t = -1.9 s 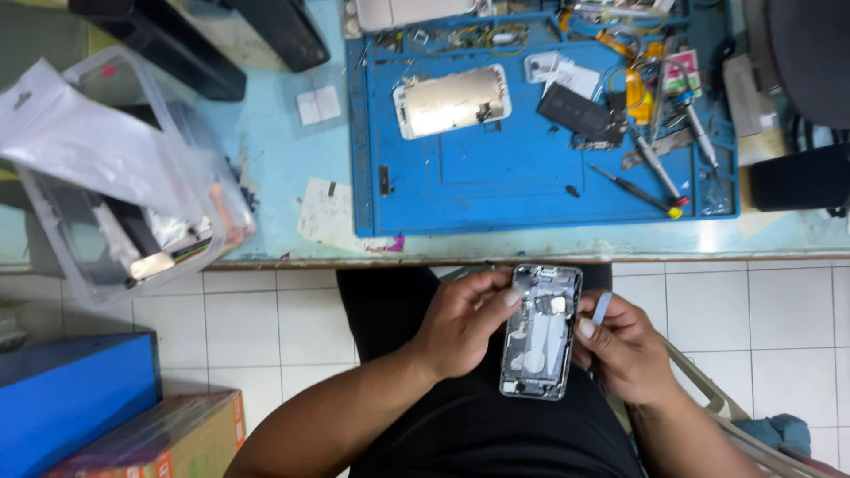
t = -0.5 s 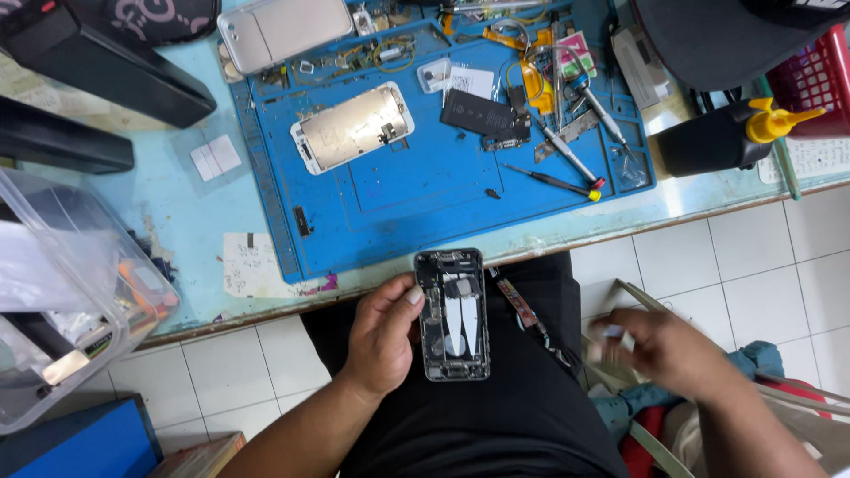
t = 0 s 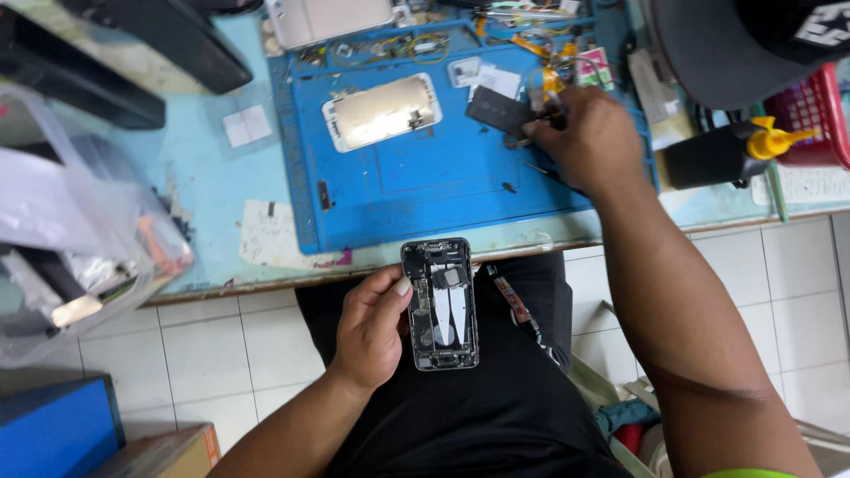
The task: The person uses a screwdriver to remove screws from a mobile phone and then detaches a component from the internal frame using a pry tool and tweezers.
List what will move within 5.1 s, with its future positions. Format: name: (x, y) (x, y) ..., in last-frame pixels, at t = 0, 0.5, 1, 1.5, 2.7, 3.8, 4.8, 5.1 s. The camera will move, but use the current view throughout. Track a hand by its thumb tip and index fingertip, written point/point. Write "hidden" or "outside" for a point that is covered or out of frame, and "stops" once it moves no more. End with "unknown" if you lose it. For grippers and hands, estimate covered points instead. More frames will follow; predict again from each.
opened phone chassis: (441, 304) (433, 305) (431, 309) (433, 309) (439, 313) (424, 317) (419, 312) (420, 309)
metal tweezers: (556, 112) (563, 129) (521, 147) (515, 152) (506, 207) (511, 243) stops
black flex cable assembly: (526, 133) (527, 152) (494, 179) (485, 187) (473, 238) (468, 255) stops
left hand: (404, 282)/(428, 269) (394, 286)/(416, 270) (392, 288)/(413, 270) (396, 291)/(416, 273) (404, 277)/(432, 268) (401, 274)/(424, 271) (396, 271)/(420, 259) (397, 264)/(427, 258)
right hand: (527, 129)/(561, 112) (538, 145)/(529, 137) (497, 167)/(484, 158) (484, 180)/(481, 170) (488, 227)/(474, 223) (485, 254)/(467, 243) stops

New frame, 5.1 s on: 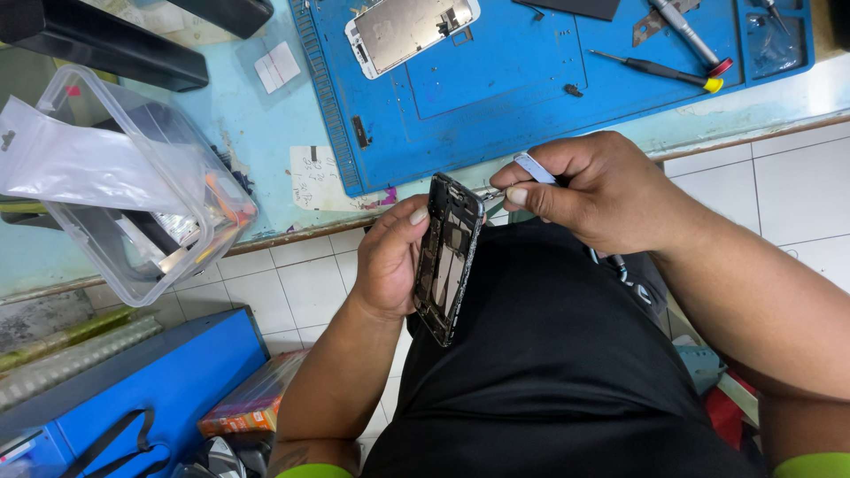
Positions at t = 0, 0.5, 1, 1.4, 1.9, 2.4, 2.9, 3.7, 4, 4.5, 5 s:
opened phone chassis: (449, 259) (446, 254) (460, 253) (469, 252) (473, 254) (476, 253) (480, 262) stops
metal tweezers: (549, 182) (544, 175) (541, 171) (545, 160) (549, 148) (570, 123) (533, 205) (523, 213) stops
black flex cable assembly: (494, 198) (492, 196) (517, 197) (510, 173) (501, 141) (518, 102) stops
left hand: (420, 212)/(452, 202) (420, 204)/(460, 197) (422, 214)/(448, 197) (428, 224)/(449, 200) (433, 229)/(451, 205) (445, 242)/(458, 213) (459, 257)/(469, 229) (463, 229)/(464, 220) (462, 234)/(463, 225) stops
right hand: (518, 193)/(499, 182) (518, 185)/(500, 181) (520, 187)/(501, 179) (525, 170)/(512, 169) (515, 158)/(513, 152) (525, 123)/(538, 121) (493, 213)/(493, 201) (489, 220)/(487, 214) (486, 230)/(490, 227) (482, 226)/(487, 225) (480, 221)/(487, 214)

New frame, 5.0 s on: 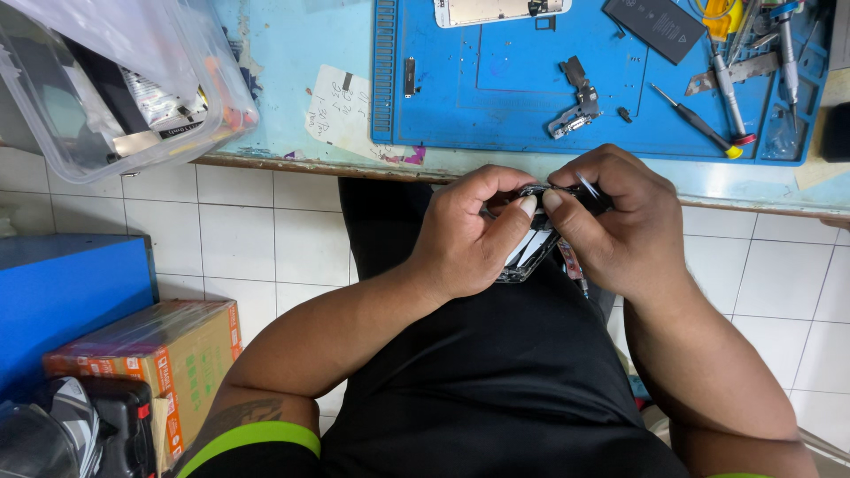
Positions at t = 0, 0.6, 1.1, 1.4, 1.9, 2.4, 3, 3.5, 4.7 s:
opened phone chassis: (531, 238) (555, 240) (566, 246) (564, 257) (570, 264) (578, 262) (566, 255) stops
metal tweezers: (595, 198) (765, 234) (661, 246) (658, 241) (652, 255) (642, 276) (658, 277) (665, 273) (639, 255)
left hand: (531, 205)/(537, 189) (540, 214)/(551, 186) (551, 219)/(564, 180) (544, 214)/(558, 179) (543, 222)/(559, 186) (554, 229)/(570, 198) (541, 200)/(562, 186) (537, 202)/(554, 186) (542, 203)/(559, 181)
right hand: (553, 193)/(561, 188) (761, 249)/(726, 207) (671, 265)/(678, 232) (662, 249)/(673, 225) (654, 279)/(656, 243) (628, 308)/(639, 271) (650, 310)/(658, 270) (657, 296)/(666, 261) (621, 268)/(649, 248)

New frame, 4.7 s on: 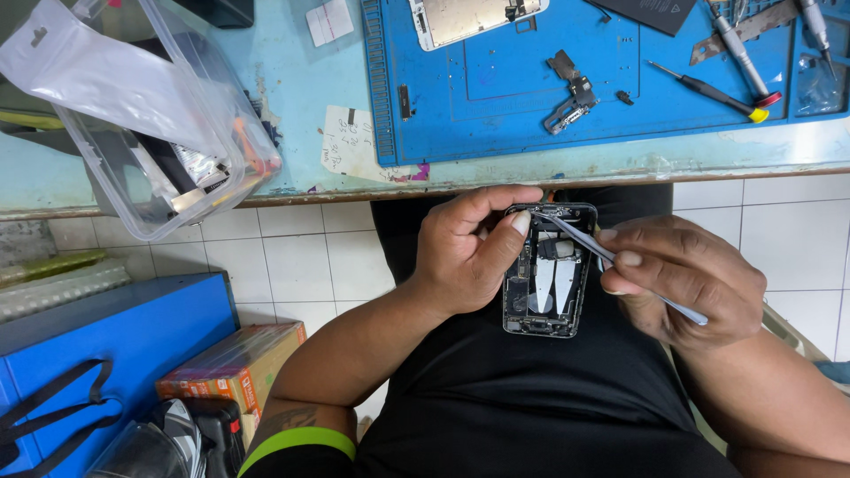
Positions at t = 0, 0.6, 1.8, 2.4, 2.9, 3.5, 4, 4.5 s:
metal tweezers: (618, 263) (701, 263) (620, 225) (615, 224) (621, 231) (613, 225) (614, 224) (605, 219)
left hand: (523, 218)/(535, 195) (521, 217)/(534, 199) (541, 235)/(546, 204) (539, 234)/(544, 206) (540, 236)/(544, 210) (542, 238)/(543, 210) (540, 237)/(545, 211) (531, 218)/(538, 196)
right hand: (600, 278)/(629, 255) (704, 284)/(736, 250) (582, 225)/(580, 212) (582, 228)/(578, 215) (581, 228)/(581, 220) (582, 232)/(578, 219) (585, 230)/(582, 220) (578, 224)/(571, 204)

